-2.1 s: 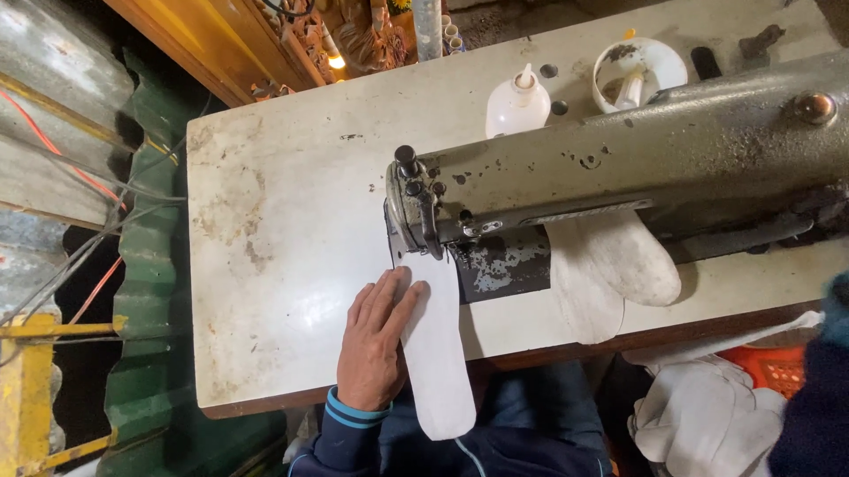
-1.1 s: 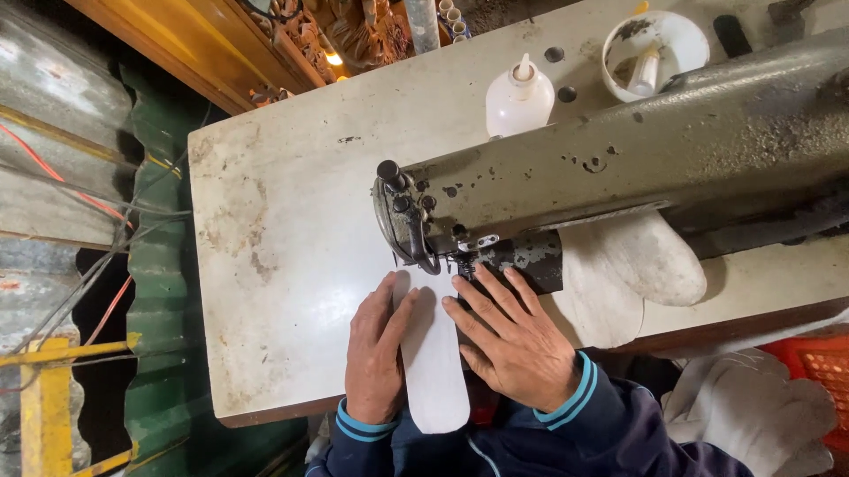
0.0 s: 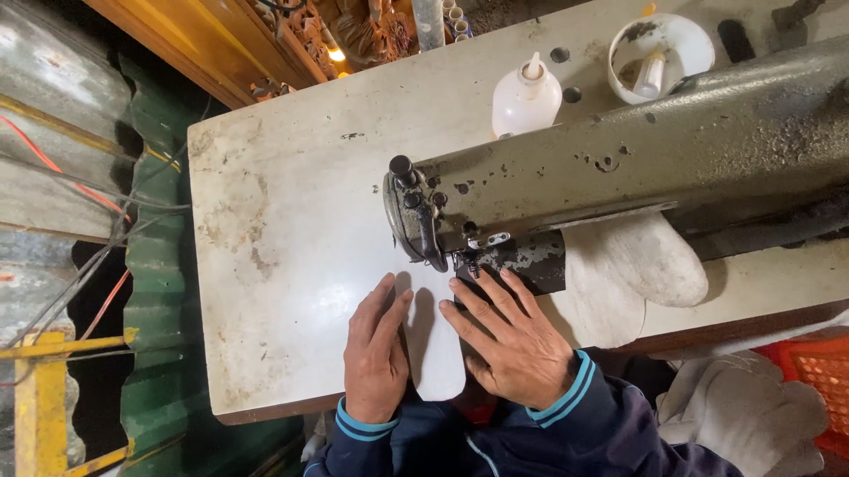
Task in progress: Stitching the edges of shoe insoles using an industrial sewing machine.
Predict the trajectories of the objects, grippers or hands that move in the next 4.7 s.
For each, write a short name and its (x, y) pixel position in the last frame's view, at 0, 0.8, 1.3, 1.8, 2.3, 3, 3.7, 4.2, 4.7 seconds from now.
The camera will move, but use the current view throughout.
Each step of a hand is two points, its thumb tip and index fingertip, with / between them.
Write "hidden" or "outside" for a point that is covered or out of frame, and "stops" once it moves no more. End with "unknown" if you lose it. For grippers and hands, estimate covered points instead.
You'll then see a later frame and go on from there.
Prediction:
white shoe insole: (430, 307) (427, 286) (428, 273) (434, 260) (424, 245) (415, 217) (382, 245) (376, 294) (423, 331)
left hand: (390, 322)/(407, 291) (426, 327)/(416, 296) (436, 326)/(427, 283) (428, 302)/(417, 270) (422, 273)/(408, 271) (422, 271)/(406, 259) (414, 282)/(406, 274) (424, 316)/(408, 281) (456, 365)/(442, 321)
right hand: (466, 348)/(441, 304) (468, 355)/(446, 328) (461, 354)/(450, 313) (468, 341)/(466, 312) (451, 338)/(457, 294) (450, 327)/(457, 284) (446, 331)/(455, 276) (448, 330)/(457, 279) (463, 333)/(460, 298)

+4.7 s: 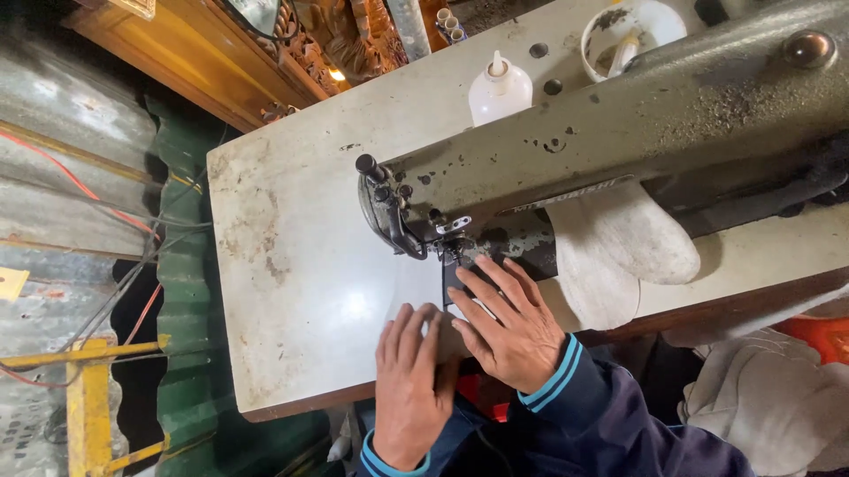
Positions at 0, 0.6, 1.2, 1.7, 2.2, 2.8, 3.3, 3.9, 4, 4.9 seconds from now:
white shoe insole: (422, 325) (439, 304) (439, 261) (435, 256) (421, 265) (414, 250) (392, 230) (385, 217) (387, 213) (373, 180)
white shoe insole: hidden hidden (763, 391) (760, 395) (839, 418) (627, 394) (473, 394) (449, 356) (446, 350) (441, 348)
left hand: (456, 356)/(440, 314) (453, 364)/(446, 329) (451, 340)/(432, 302) (447, 335)/(430, 295) (435, 329)/(419, 289) (414, 308)/(410, 276) (414, 309)/(412, 276) (423, 305)/(407, 263) (424, 301)/(407, 259) (413, 273)/(400, 237)
right hand: (456, 322)/(452, 290) (520, 423)/(495, 392) (756, 409)/(806, 414) (753, 412)/(800, 424) outside (661, 404)/(679, 398) (527, 400)/(487, 359) (488, 359)/(462, 341) (483, 352)/(457, 333) (485, 317)/(448, 303)

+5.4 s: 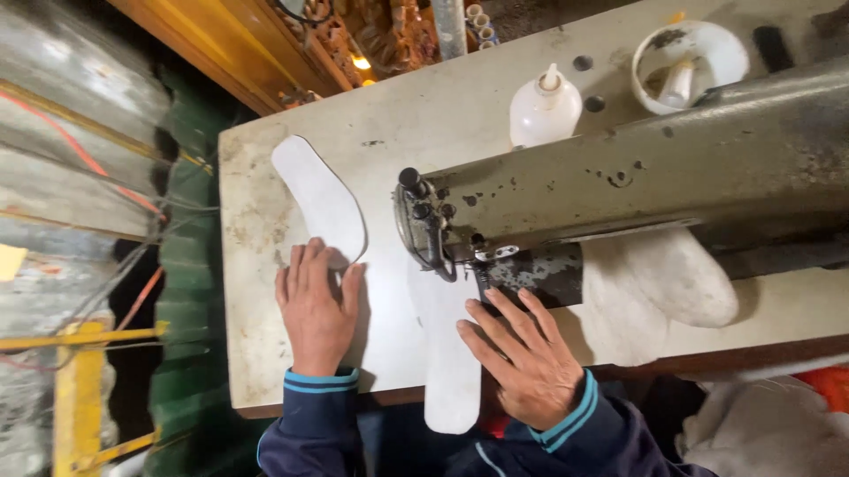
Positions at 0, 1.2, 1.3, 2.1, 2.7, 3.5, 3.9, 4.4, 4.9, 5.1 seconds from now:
white shoe insole: (322, 200) (263, 208) stops
white shoe insole: (450, 338) (446, 293) (445, 291) (444, 277) (441, 253) (429, 230) (426, 222) (397, 241) (385, 297) (391, 306)
left hand: (356, 270)/(337, 254) (440, 333)/(423, 279) (438, 330)/(423, 277) (435, 320)/(427, 272) (441, 315)/(430, 267) (433, 288)/(431, 256) (435, 283)/(424, 280) (436, 291)/(425, 276) (434, 313)/(429, 277) (436, 321)/(426, 281)
right hand: (522, 356)/(462, 324) (480, 353)/(464, 325) (482, 354)/(462, 321) (461, 361)/(465, 312) (465, 336)/(468, 297) (460, 336)/(470, 297) (452, 341)/(469, 285) stops

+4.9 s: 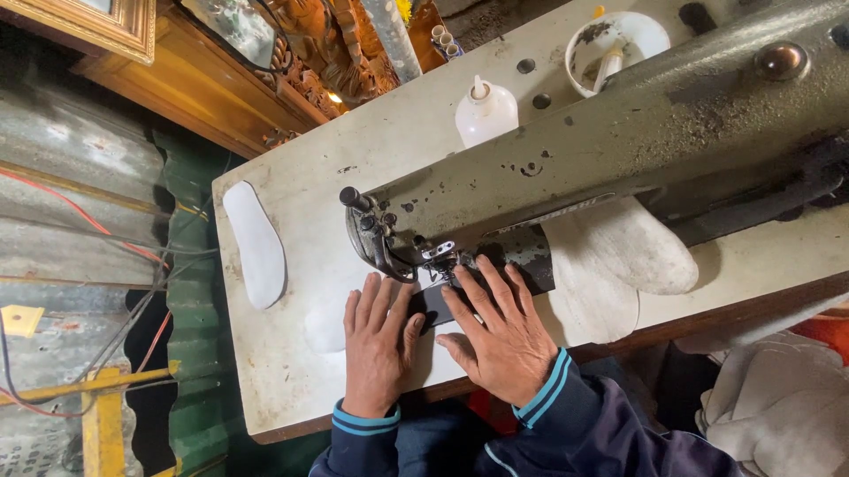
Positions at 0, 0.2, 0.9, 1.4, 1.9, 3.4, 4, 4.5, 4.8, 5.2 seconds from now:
white shoe insole: (367, 309) (374, 316) (415, 335) (432, 332) (430, 345) (430, 331) (416, 309) (411, 297) (410, 286) (409, 278)
left hand: (418, 318)/(409, 286) (420, 325)/(405, 290) (447, 370)/(437, 315) (427, 329)/(420, 293) (410, 337)/(408, 303) (421, 339)/(417, 301) (424, 349)/(411, 306) (421, 344)/(407, 301) (419, 340)/(407, 300) (421, 336)/(406, 295)
right hand: (437, 340)/(443, 288) (437, 340)/(444, 287) (461, 322)/(446, 294) (467, 322)/(448, 302) (465, 350)/(433, 330) (483, 350)/(437, 336) (474, 353)/(428, 328) (460, 353)/(435, 321) (448, 360)/(436, 316) (449, 340)/(441, 309)

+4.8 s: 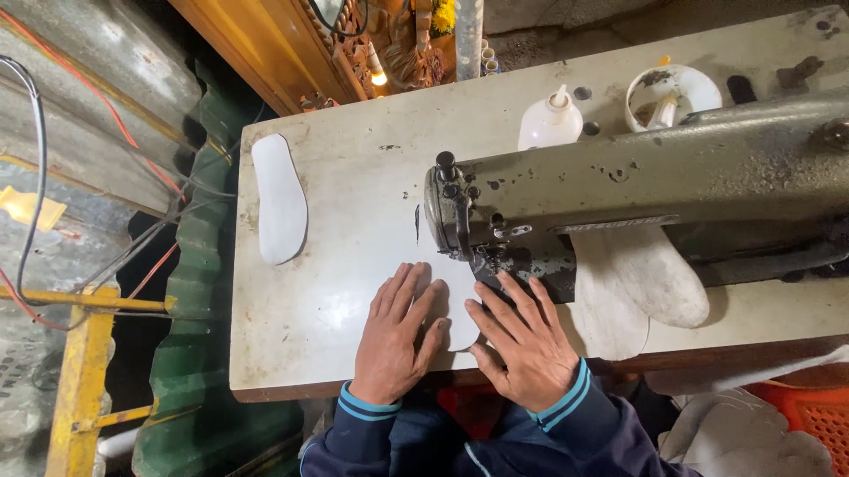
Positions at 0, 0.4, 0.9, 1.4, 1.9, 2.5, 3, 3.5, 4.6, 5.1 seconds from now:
white shoe insole: (447, 268) (447, 260) (450, 241) (448, 225) (436, 218) (402, 251) (400, 288) (438, 314) (464, 301) (456, 299)
left hand: (443, 322)/(439, 281) (446, 319)/(438, 276) (434, 290)/(436, 257) (435, 273)/(434, 266) (441, 273)/(431, 265) (435, 293)/(431, 265) (446, 310)/(440, 275) (461, 343)/(456, 298) unknown
right hand: (472, 345)/(468, 301) (477, 327)/(473, 296) (473, 320)/(473, 284) (470, 321)/(473, 285) (465, 324)/(470, 282) (465, 320)/(474, 277) (465, 320)/(472, 276) (475, 312)/(469, 277) (479, 328)/(475, 281) unknown

